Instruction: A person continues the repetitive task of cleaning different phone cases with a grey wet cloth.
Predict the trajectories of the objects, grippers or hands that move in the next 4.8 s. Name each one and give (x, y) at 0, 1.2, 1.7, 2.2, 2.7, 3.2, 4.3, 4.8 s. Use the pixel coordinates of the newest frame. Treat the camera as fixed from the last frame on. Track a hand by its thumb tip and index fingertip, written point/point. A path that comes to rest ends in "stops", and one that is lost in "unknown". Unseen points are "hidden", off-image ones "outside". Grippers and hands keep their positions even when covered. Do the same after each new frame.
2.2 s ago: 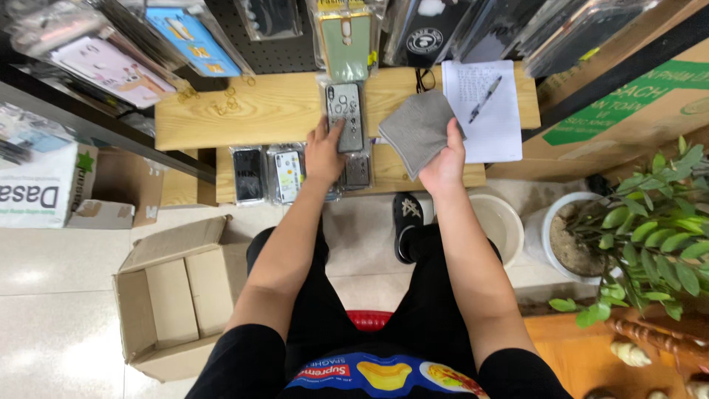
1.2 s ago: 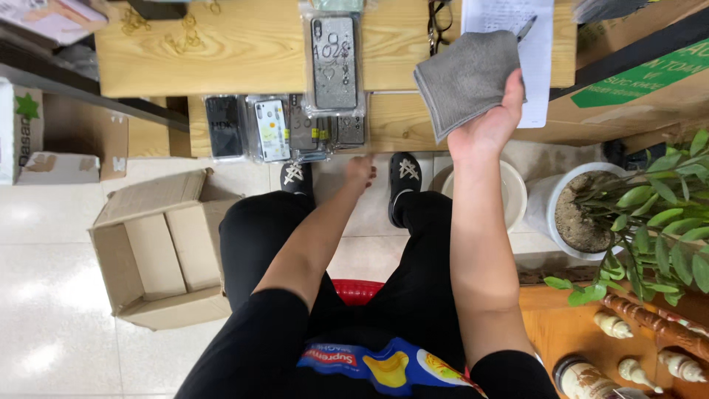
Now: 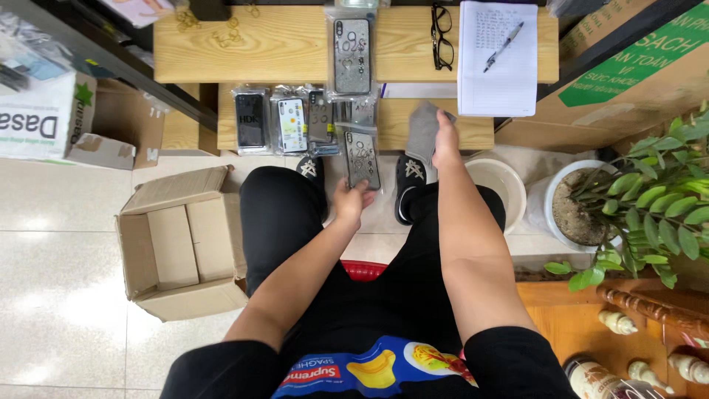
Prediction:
grey cleaning cloth: (423, 131) (432, 109) (392, 86) (361, 123) (351, 161) (409, 102) (373, 168) (417, 117)
glittery phone case in clear bag marked A20s: (361, 158) (376, 117) (373, 144) (365, 104) (322, 88) (389, 162) (310, 92) (389, 131)
left hand: (365, 185)/(355, 183) (379, 140)/(375, 109) (380, 167)/(388, 106) (328, 128)/(362, 112) (304, 113)/(306, 70) (393, 166)/(400, 116) (281, 101)/(273, 58) (383, 147)/(379, 103)
right hand: (436, 108)/(436, 117) (402, 113)/(418, 94) (372, 141)/(376, 86) (340, 174)/(329, 132) (372, 201)/(338, 165) (387, 157)/(388, 98) (395, 182)/(348, 159) (423, 135)/(418, 91)

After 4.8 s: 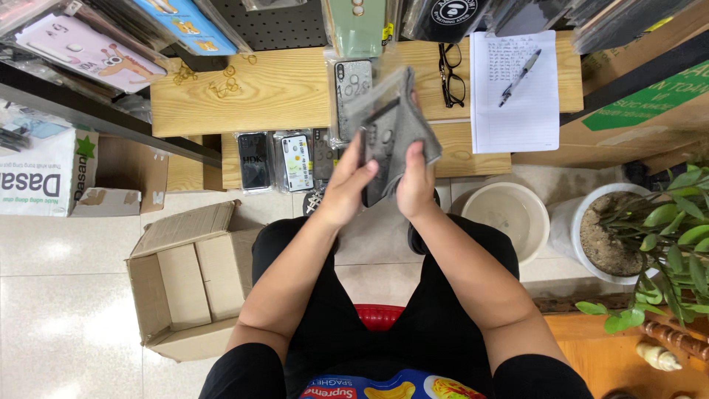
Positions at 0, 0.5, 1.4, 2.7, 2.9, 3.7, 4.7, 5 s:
grey cleaning cloth: (412, 133) (373, 167) (385, 140) (424, 133) (396, 141) (404, 125) (345, 190) (384, 170)
glittery phone case in clear bag marked A20s: (381, 150) (316, 120) (381, 157) (383, 154) (353, 140) (376, 166) (292, 110) (325, 105)
left hand: (380, 164)/(375, 121) (294, 124)/(279, 88) (357, 165)/(375, 128) (356, 151)/(356, 114) (325, 133)/(329, 99) (359, 145)/(366, 113) (256, 117)/(258, 89) (311, 125)/(289, 94)
right hand: (418, 150)/(412, 107) (372, 181)/(368, 150) (363, 190)/(355, 142) (438, 145)/(430, 119) (381, 154)/(375, 120) (387, 186)/(379, 124) (354, 212)/(326, 191) (409, 143)/(396, 139)

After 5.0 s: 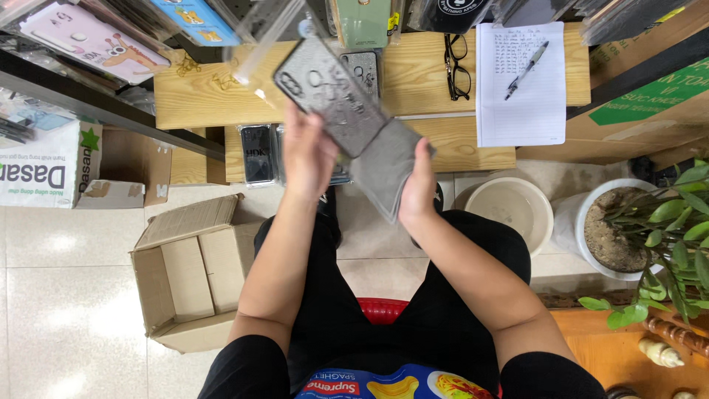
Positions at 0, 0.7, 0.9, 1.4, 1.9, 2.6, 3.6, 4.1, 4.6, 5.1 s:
grey cleaning cloth: (388, 164) (416, 145) (422, 131) (373, 169) (437, 122) (358, 187) (392, 154) (421, 135) (355, 181) (425, 123)
glittery phone case in clear bag marked A20s: (329, 98) (350, 114) (355, 118) (301, 99) (364, 122) (302, 90) (399, 125) (396, 150) (372, 117) (404, 174)
left hand: (315, 118)/(293, 87) (372, 149)/(374, 154) (379, 145)/(379, 150) (330, 126)/(324, 142) (389, 154)/(389, 157) (326, 123)/(312, 110) (360, 141)/(412, 150) (383, 152)/(388, 108) (301, 111)/(342, 86) (397, 173)/(412, 126)
right hand: (413, 137)/(400, 133) (420, 147)/(413, 127) (425, 145)/(419, 122) (396, 158)/(390, 150) (452, 119)/(434, 96) (393, 176)/(382, 172) (373, 184)/(369, 133) (440, 147)/(421, 100) (348, 225)/(338, 173) (425, 151)/(416, 102)

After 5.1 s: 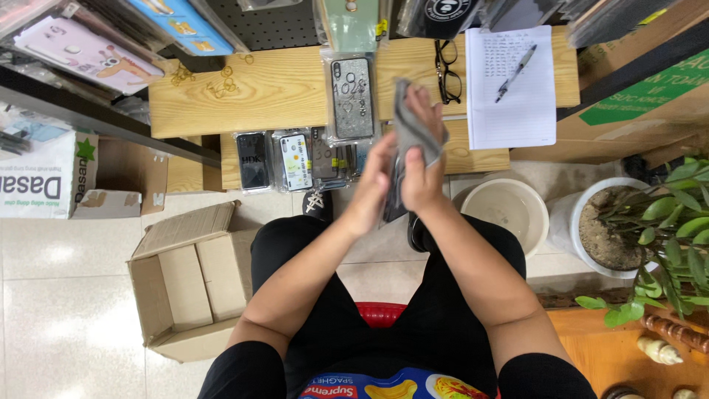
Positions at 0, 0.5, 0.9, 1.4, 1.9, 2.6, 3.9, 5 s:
grey cleaning cloth: (414, 127) (388, 149) (380, 160) (398, 136) (399, 128) (355, 157) (384, 127) (426, 128)
glittery phone case in clear bag marked A20s: (394, 177) (376, 181) (372, 182) (370, 181) (378, 180) (351, 144) (384, 181) (368, 118)
left hand: (387, 176)/(403, 130) (357, 176)/(376, 145) (393, 179)/(398, 147) (371, 173)/(367, 128) (356, 151)/(366, 128) (312, 135)/(334, 104) (361, 136)/(390, 127) (368, 138)/(364, 137)
right hand: (415, 154)/(405, 107) (372, 184)/(359, 143) (360, 203)/(344, 157) (399, 155)/(387, 125) (396, 184)/(376, 123) (336, 204)/(325, 166) (369, 181)/(357, 128) (451, 105)/(424, 93)

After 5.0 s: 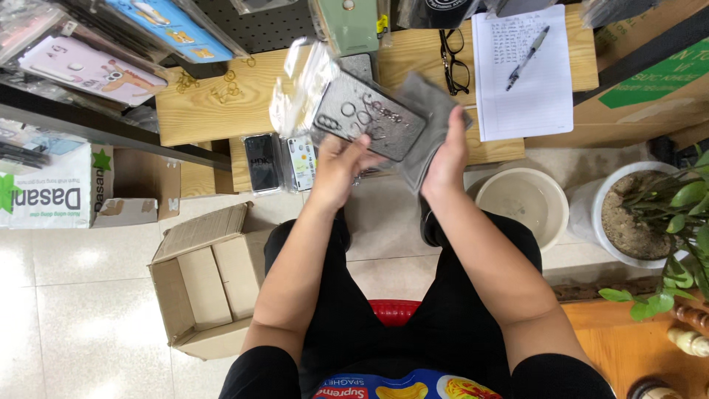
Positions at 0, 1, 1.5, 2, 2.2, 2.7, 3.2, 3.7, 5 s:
grey cleaning cloth: (430, 124) (412, 144) (458, 103) (371, 145) (395, 132) (384, 133) (426, 124) (385, 139) (409, 128)
glittery phone case in clear bag marked A20s: (369, 116) (343, 112) (374, 135) (374, 139) (387, 187) (379, 178) (374, 174) (377, 189) (378, 184)
left hand: (370, 137)/(367, 136) (353, 134)/(357, 128) (357, 142)/(355, 128) (319, 129)/(364, 105) (390, 180)/(400, 131) (390, 179)/(395, 139) (372, 171)/(370, 116) (357, 186)/(377, 128) (358, 143)/(370, 116)
right hand: (455, 99)/(426, 87) (420, 135)/(410, 123) (467, 118)/(452, 80) (355, 183)/(348, 139) (387, 170)/(380, 121) (386, 157)/(380, 125) (449, 115)/(425, 118) (382, 189)/(363, 134) (401, 152)/(391, 127)

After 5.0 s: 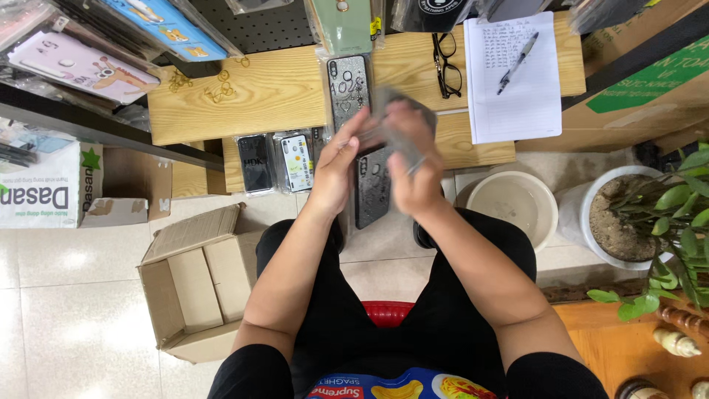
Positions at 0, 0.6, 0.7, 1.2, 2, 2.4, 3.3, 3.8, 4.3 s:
grey cleaning cloth: (404, 127) (381, 146) (380, 143) (395, 123) (380, 133) (412, 114) (374, 146) (378, 134) (412, 138)
glittery phone case in clear bag marked A20s: (373, 183) (374, 188) (373, 186) (375, 173) (370, 173) (386, 180) (374, 195) (370, 191) (359, 181)
left hand: (354, 142)/(366, 115) (305, 148)/(366, 136) (314, 150)/(369, 131) (369, 163)/(361, 114) (370, 192)/(375, 126) (380, 182)/(382, 125) (354, 189)/(367, 152) (361, 180)/(353, 120) (336, 154)/(356, 122)
right hand: (397, 150)/(386, 126) (346, 193)/(335, 158) (353, 185)/(342, 151) (398, 133)/(394, 111) (361, 169)/(366, 127) (408, 130)/(397, 133) (354, 202)/(334, 167) (373, 167)/(362, 136) (422, 128)/(406, 140)

